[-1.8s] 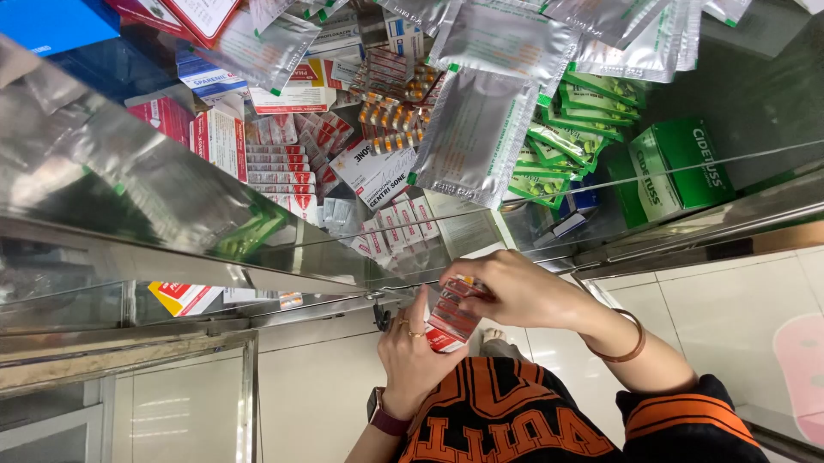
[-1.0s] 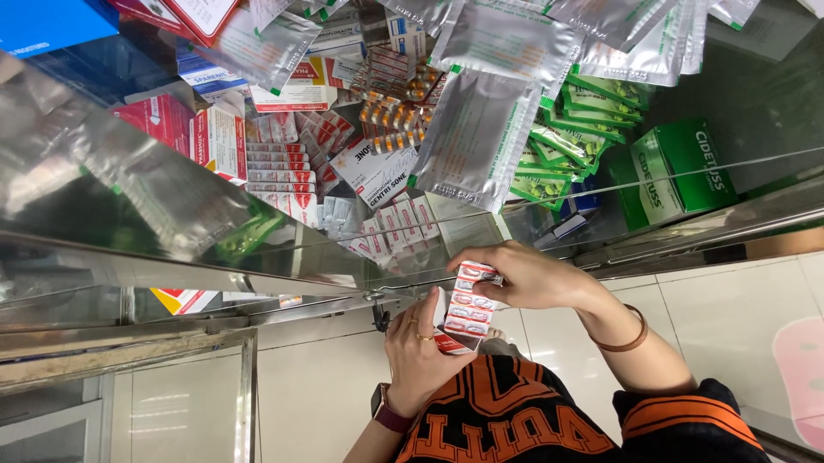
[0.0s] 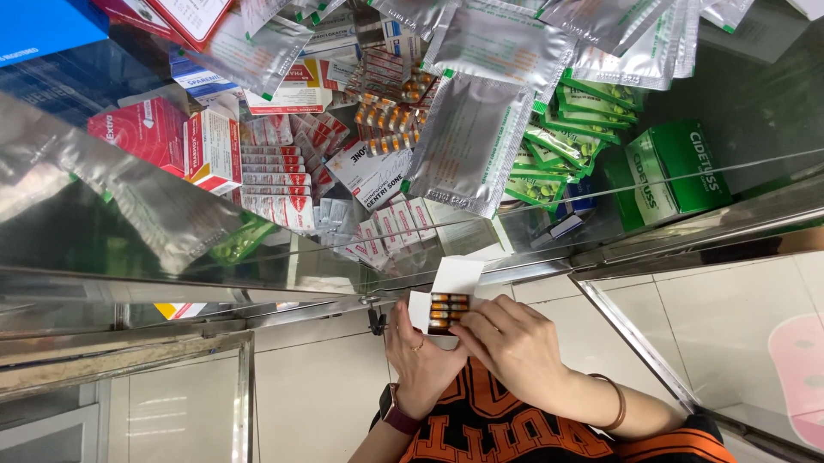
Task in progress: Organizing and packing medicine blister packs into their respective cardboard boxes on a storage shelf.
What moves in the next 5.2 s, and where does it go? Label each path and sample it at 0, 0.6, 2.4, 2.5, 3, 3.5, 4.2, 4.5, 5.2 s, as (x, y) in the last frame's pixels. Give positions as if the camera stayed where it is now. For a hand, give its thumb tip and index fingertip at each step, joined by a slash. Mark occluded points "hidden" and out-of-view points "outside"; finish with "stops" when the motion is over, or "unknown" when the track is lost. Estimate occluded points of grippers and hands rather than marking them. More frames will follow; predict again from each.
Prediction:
red, white and yellow medicine box: (444, 319) (441, 319) (447, 324) (446, 323) (448, 336) (465, 349) (453, 335) (453, 317) (453, 251)
blister pack of orange capsules: hidden hidden hidden hidden (500, 296) (489, 336) (482, 311) (473, 304) hidden
left hand: (464, 325)/(400, 303) (462, 331)/(389, 293) (462, 335)/(411, 288) (462, 338)/(410, 288) (460, 347)/(417, 303) (469, 360)/(456, 314) (464, 345)/(443, 299) (474, 333)/(437, 292) (484, 266)/(420, 257)
right hand: (461, 331)/(470, 322) (468, 316)/(467, 299) (474, 131)/(463, 114) (486, 184)/(489, 171) (517, 292)/(502, 277) (496, 329)/(478, 318) (484, 301)/(469, 282) (464, 324)/(471, 263) (495, 265)/(524, 216)

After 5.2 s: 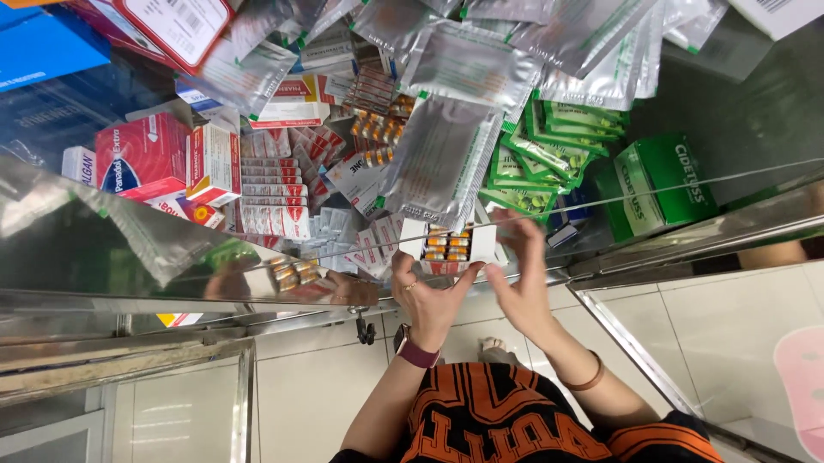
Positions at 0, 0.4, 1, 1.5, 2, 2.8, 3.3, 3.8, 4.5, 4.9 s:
left hand: (477, 265)/(414, 256) (476, 267)/(438, 254) (485, 274)/(432, 254) (481, 266)/(406, 237) (478, 264)/(419, 234) (478, 266)/(422, 233) (478, 268)/(422, 234) (479, 266)/(422, 233) (470, 262)/(420, 233) (492, 278)/(420, 239)
right hand: (486, 263)/(513, 215) (464, 271)/(461, 239) (495, 244)/(480, 191) (460, 274)/(455, 262) (464, 271)/(460, 264) (460, 272)/(456, 258) (462, 273)/(456, 259) (463, 270)/(456, 258) (458, 285)/(455, 269) (461, 278)/(474, 240)

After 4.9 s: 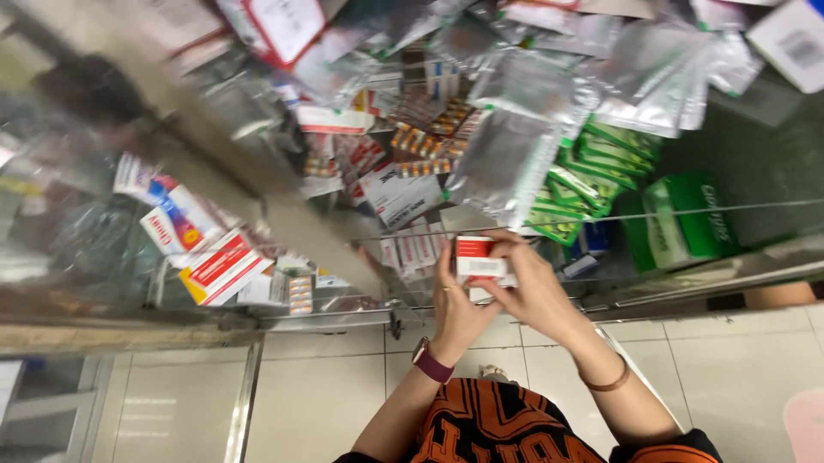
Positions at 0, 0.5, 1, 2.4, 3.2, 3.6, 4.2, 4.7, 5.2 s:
red, white and yellow medicine box: (479, 261) (478, 404) (183, 284) (191, 273) stops
red, white and yellow medicine box: (258, 153) (258, 153) (258, 153) (258, 153) (256, 206) (450, 387) (495, 292) (492, 292) (483, 299)
left hand: (507, 291)/(442, 244) (463, 417)/(454, 398) (222, 292)/(151, 287) (190, 271)/(146, 271) (286, 241)/(226, 230) (432, 410)/(411, 434) (498, 310)/(489, 295) (510, 317)/(480, 280) (500, 324)/(469, 287)
right hand: (479, 286)/(496, 250) (556, 353)/(516, 282) (520, 295)/(508, 264) (522, 282)/(514, 263) (512, 284)/(506, 269) (506, 380)/(496, 326) (531, 297)/(539, 274) (529, 282)/(501, 257) (505, 237)/(496, 223)

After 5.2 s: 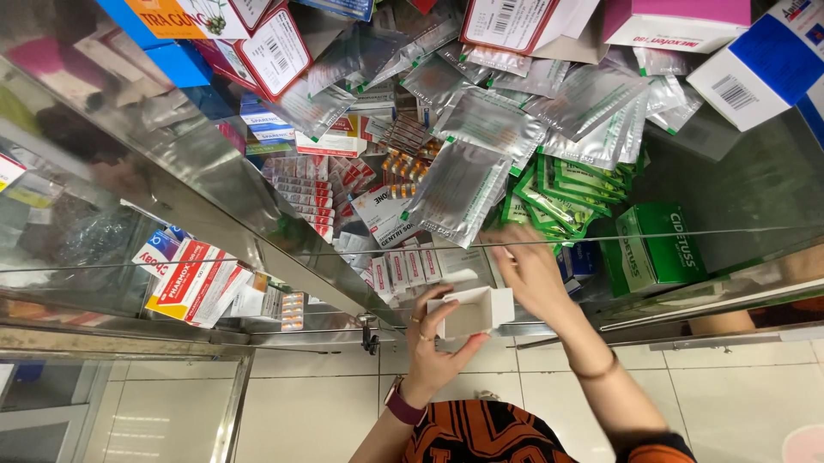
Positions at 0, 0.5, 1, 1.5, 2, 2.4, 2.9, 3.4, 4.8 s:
red, white and yellow medicine box: (469, 314) (470, 328) (457, 322) (453, 337) (453, 340) (457, 343) (463, 344) stops
folded white paper leaflet: hidden hidden (435, 262) (414, 280) (473, 332) (460, 344) (460, 352) stops
left hand: (486, 339)/(456, 302) (489, 354)/(455, 321) (474, 341)/(435, 307) (472, 353)/(437, 321) (476, 362)/(433, 316) (482, 366)/(436, 316) (483, 372)/(440, 321) (481, 368)/(443, 320) (483, 371)/(447, 326)
right hand: (492, 255)/(485, 241) (464, 173)/(446, 168) (453, 226)/(453, 212) (424, 293)/(413, 266) (482, 309)/(475, 311) (463, 331)/(432, 306) (463, 189)/(460, 187) (460, 187)/(454, 165) (455, 234)/(439, 151)

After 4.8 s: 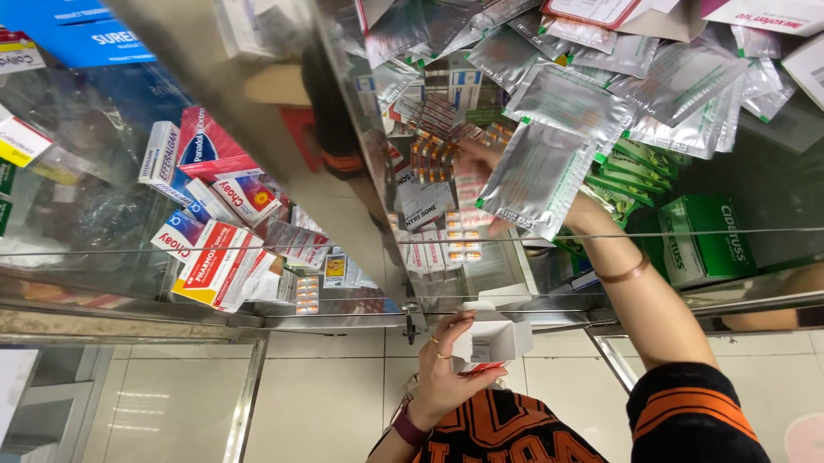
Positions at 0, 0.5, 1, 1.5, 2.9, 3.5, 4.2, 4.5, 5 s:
red, white and yellow medicine box: (489, 345) (492, 347) (490, 347) (488, 343) (472, 337) (479, 344) (482, 343) (480, 339) (463, 342)
blister pack of orange capsules: (466, 225) (465, 235) (461, 239) (470, 249) (473, 322) (484, 329) (485, 330) (479, 330) (463, 333)
left hand: (503, 370)/(469, 323) (507, 371)/(473, 323) (505, 371)/(473, 323) (502, 368)/(471, 319) (495, 350)/(455, 306) (500, 363)/(457, 313) (501, 365)/(461, 316) (497, 363)/(459, 314) (489, 361)/(443, 319)
right hand: (484, 229)/(469, 141) (475, 276)/(457, 195) (458, 260)/(457, 212) (465, 265)/(462, 215) (475, 323)/(462, 297) (486, 333)/(477, 310) (481, 327)/(481, 300) (477, 249)/(478, 234) (473, 329)/(474, 312)

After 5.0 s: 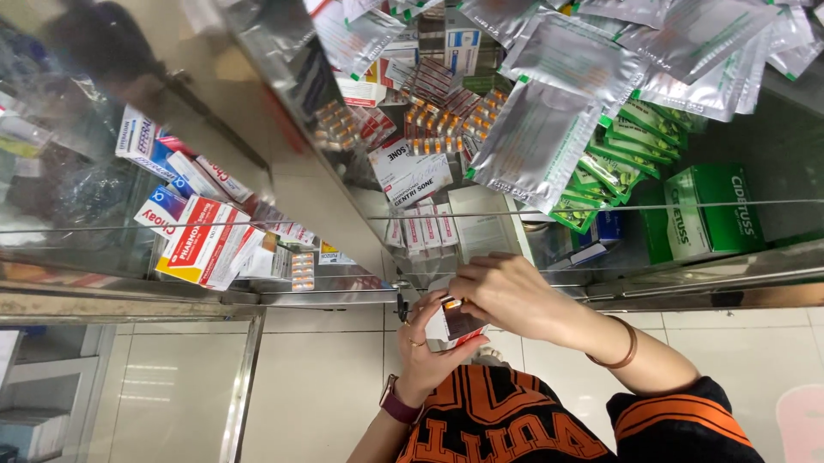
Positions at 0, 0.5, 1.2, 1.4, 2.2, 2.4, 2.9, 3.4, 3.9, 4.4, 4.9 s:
blister pack of orange capsules: hidden hidden hidden hidden hidden hidden (458, 166) (476, 233) (466, 308) (457, 309) (465, 305)
right hand: (470, 312)/(472, 295) (483, 317)/(475, 296) (473, 314)/(462, 300) (475, 310)/(459, 295) (435, 143)/(453, 110) (409, 121)/(425, 75) (491, 165)/(485, 158) (499, 237)/(501, 226) (490, 288)/(453, 281) (467, 311)/(466, 286) (456, 304)/(457, 273)

